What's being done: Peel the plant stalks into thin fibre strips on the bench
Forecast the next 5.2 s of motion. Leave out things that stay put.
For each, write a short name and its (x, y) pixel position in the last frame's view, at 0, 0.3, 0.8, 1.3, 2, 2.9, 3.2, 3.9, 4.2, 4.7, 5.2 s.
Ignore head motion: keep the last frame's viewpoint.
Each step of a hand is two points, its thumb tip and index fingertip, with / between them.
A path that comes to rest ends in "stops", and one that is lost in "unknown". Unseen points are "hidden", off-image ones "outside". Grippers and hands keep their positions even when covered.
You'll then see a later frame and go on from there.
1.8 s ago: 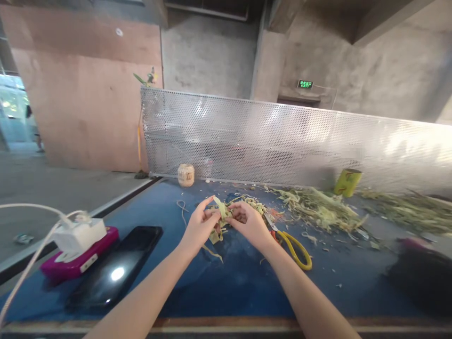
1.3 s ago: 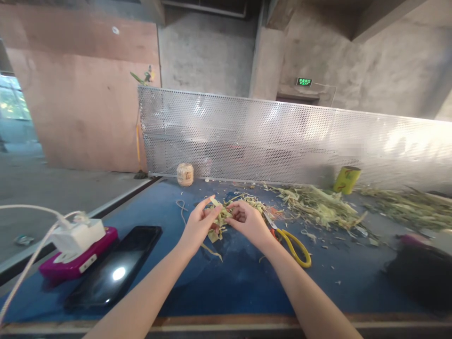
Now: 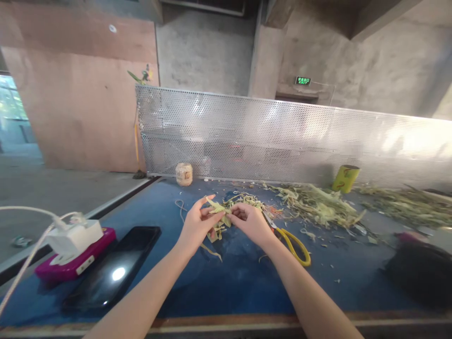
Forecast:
pale green plant strip: (222, 211) (222, 212) (221, 214) (223, 213) (228, 218) (230, 216) (231, 215) (233, 211) (234, 212) (228, 212) (222, 217)
left hand: (226, 211)/(215, 196) (225, 215)/(214, 195) (230, 216)/(211, 191) (226, 211)/(207, 190) (232, 226)/(207, 189) (236, 237)/(204, 193) (230, 222)/(207, 187) (228, 214)/(202, 190) (235, 229)/(219, 201) (231, 218)/(207, 190) (233, 222)/(208, 189)
right hand: (229, 216)/(228, 216) (230, 215)/(228, 216) (228, 216)/(231, 222) (233, 209)/(236, 216) (224, 224)/(223, 211) (223, 221)/(226, 222) (224, 221)/(225, 221) (230, 210)/(235, 218) (231, 210)/(235, 213) (230, 209)/(225, 212) (226, 214)/(227, 205)

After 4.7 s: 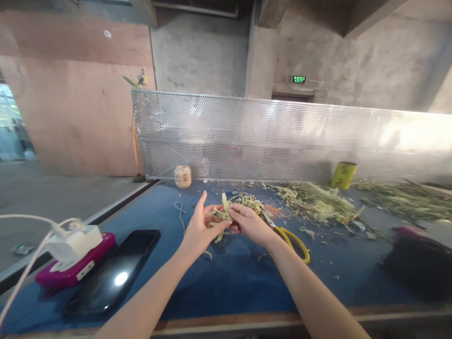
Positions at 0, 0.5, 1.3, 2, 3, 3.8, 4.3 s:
left hand: (229, 219)/(205, 191) (230, 222)/(206, 191) (230, 221)/(201, 196) (235, 229)/(213, 196) (226, 217)/(199, 192) (224, 217)/(214, 193) (217, 209)/(193, 185)
right hand: (227, 210)/(223, 213) (223, 215)/(224, 205) (226, 215)/(223, 212) (232, 206)/(232, 209) (236, 204)/(242, 218) (225, 223)/(225, 225) (229, 214)/(229, 217)

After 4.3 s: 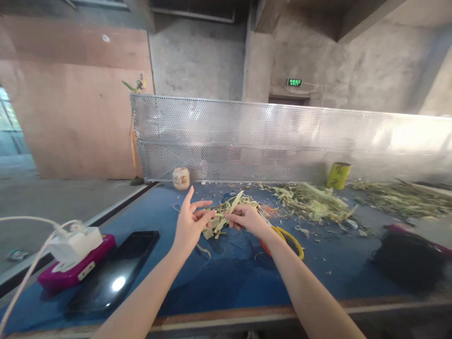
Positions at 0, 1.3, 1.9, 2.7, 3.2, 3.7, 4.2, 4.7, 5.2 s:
pale green plant strip: (229, 213) (226, 212) (226, 212) (225, 218) (227, 218) (216, 214) (218, 212) (224, 221) (223, 214)
left hand: (214, 209)/(191, 187) (226, 223)/(214, 200) (225, 220)/(216, 200) (226, 217)/(209, 195) (229, 222)/(217, 198) (222, 216)/(199, 191) (218, 221)/(191, 190) (217, 219)/(182, 191) (220, 217)/(197, 190)
right hand: (226, 214)/(226, 217) (226, 211)/(226, 219) (226, 211)/(218, 212) (224, 213)/(221, 216) (227, 206)/(225, 212) (222, 214)/(231, 226) (220, 222)/(217, 216) (224, 223)/(224, 232) (220, 222)/(220, 217)

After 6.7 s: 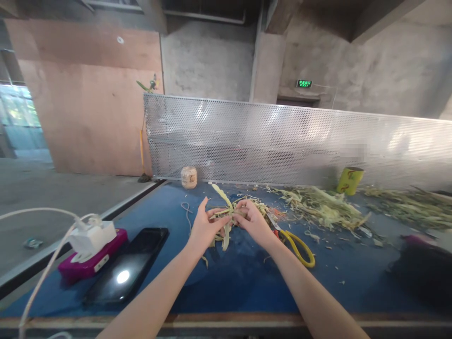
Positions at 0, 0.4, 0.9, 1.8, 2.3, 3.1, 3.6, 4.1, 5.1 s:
left hand: (232, 216)/(205, 196) (230, 213)/(208, 200) (230, 215)/(211, 195) (230, 216)/(211, 198) (228, 212)/(213, 200) (233, 216)/(220, 203) (234, 221)/(223, 204) (230, 221)/(225, 203) (233, 216)/(217, 198)
right hand: (234, 214)/(238, 210) (234, 225)/(228, 215) (228, 224)/(228, 222) (231, 214)/(234, 215) (238, 212)/(236, 199) (234, 216)/(233, 219) (237, 218)/(234, 221) (236, 218)/(234, 219) (233, 216)/(236, 213)

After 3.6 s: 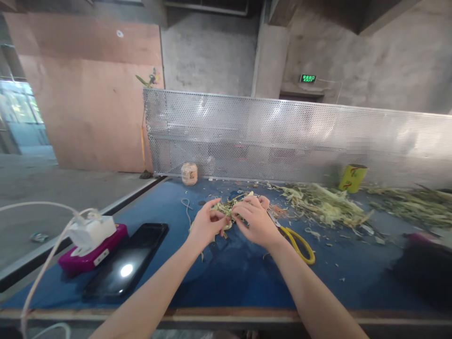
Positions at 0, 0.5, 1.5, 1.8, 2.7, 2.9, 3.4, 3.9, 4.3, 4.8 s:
left hand: (234, 217)/(222, 200) (230, 217)/(225, 200) (233, 213)/(216, 194) (232, 212)/(209, 190) (230, 210)/(210, 195) (230, 211)/(210, 192) (232, 210)/(216, 194) (233, 212)/(219, 195) stops
right hand: (236, 215)/(233, 217) (236, 214)/(233, 215) (232, 213)/(235, 210) (234, 211)/(233, 208) (233, 216)/(235, 220) (232, 213)/(234, 223) (233, 210)/(238, 213) (233, 210)/(236, 215) (236, 210)/(230, 208) (235, 213)/(227, 211)

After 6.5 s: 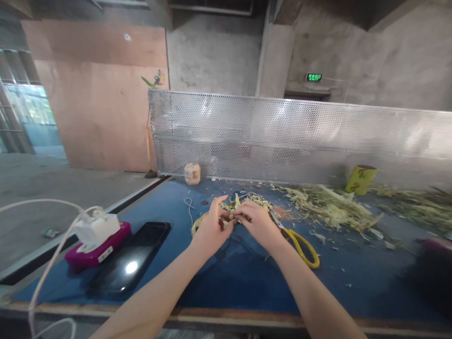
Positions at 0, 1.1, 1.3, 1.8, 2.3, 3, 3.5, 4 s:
pale green plant strip: (234, 213) (233, 205) (232, 205) stops
left hand: (233, 221)/(227, 198) (231, 209)/(218, 190) (229, 207)/(218, 191) (234, 211)/(226, 198) (231, 208)/(221, 194) (228, 207)/(218, 195) (231, 209)/(219, 199) (233, 211)/(222, 195)
right hand: (237, 214)/(231, 217) (239, 207)/(237, 196) (236, 208)/(229, 209) (233, 216)/(230, 211) (233, 215)/(231, 210) (233, 216)/(232, 204) (232, 217)/(229, 220) (235, 211)/(237, 208)

